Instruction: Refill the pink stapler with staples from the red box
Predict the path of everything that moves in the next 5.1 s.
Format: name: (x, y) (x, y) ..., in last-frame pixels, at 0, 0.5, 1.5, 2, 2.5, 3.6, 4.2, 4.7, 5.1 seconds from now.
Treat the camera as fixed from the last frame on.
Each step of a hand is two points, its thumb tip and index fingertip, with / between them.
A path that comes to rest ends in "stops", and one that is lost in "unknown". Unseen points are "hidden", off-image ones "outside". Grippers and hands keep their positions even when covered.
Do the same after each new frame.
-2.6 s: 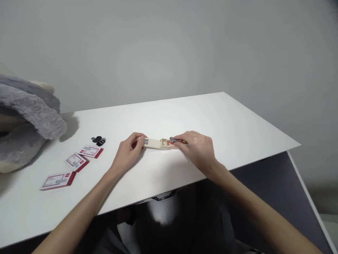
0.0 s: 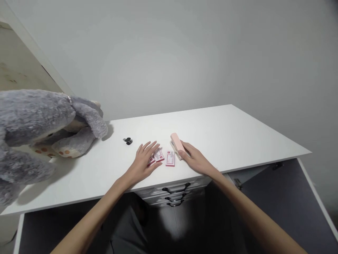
pink stapler: (177, 145) (177, 146) (179, 149) (178, 148) (180, 149) (180, 149) (180, 149) (180, 149) (192, 144)
red and white staple box: (151, 161) (152, 168) (163, 155) hidden hidden hidden hidden hidden hidden
red and white staple box: (158, 155) (159, 161) (170, 154) (171, 152) (172, 153) (172, 153) (172, 153) (173, 154) (188, 150)
bunch of black keys: (128, 141) (128, 141) (128, 141) (128, 141) (128, 141) (169, 143) (164, 146) (171, 145) (181, 141)
left hand: (160, 163)/(160, 146) (162, 169)/(161, 151) (175, 166)/(171, 139) (178, 148)/(171, 132) (155, 139)/(162, 136) (164, 148)/(171, 138) (143, 140)/(146, 134) (138, 138)/(140, 135) (139, 138)/(140, 135)
right hand: (179, 151)/(175, 140) (179, 153)/(177, 143) (183, 146)/(180, 143) (183, 145)/(180, 143) (183, 146)/(181, 143) (183, 146)/(181, 144) (159, 180)/(151, 174) (148, 150)/(156, 139) (161, 148)/(166, 138)

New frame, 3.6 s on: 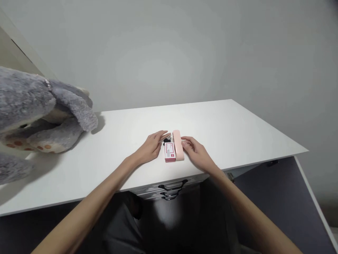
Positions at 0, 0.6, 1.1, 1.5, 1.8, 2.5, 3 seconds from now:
pink stapler: (178, 145) (178, 145) (178, 145) (192, 140) (206, 135) (219, 129) (221, 128)
red and white staple box: (170, 150) (170, 150) (171, 151) (187, 147) (200, 141) (215, 135) (216, 135)
bunch of black keys: (167, 140) (162, 144) (168, 141) (179, 137) (190, 132) (205, 127) (205, 127)
left hand: (161, 144)/(169, 133) (138, 135)/(141, 129) (133, 133)/(134, 129) (133, 132)/(134, 129) stops
right hand: (182, 142)/(180, 140) (156, 181)/(147, 174) (143, 146)/(152, 135) (158, 144)/(163, 133) (172, 138)/(174, 128) (183, 132)/(186, 123) (183, 133)/(187, 123)

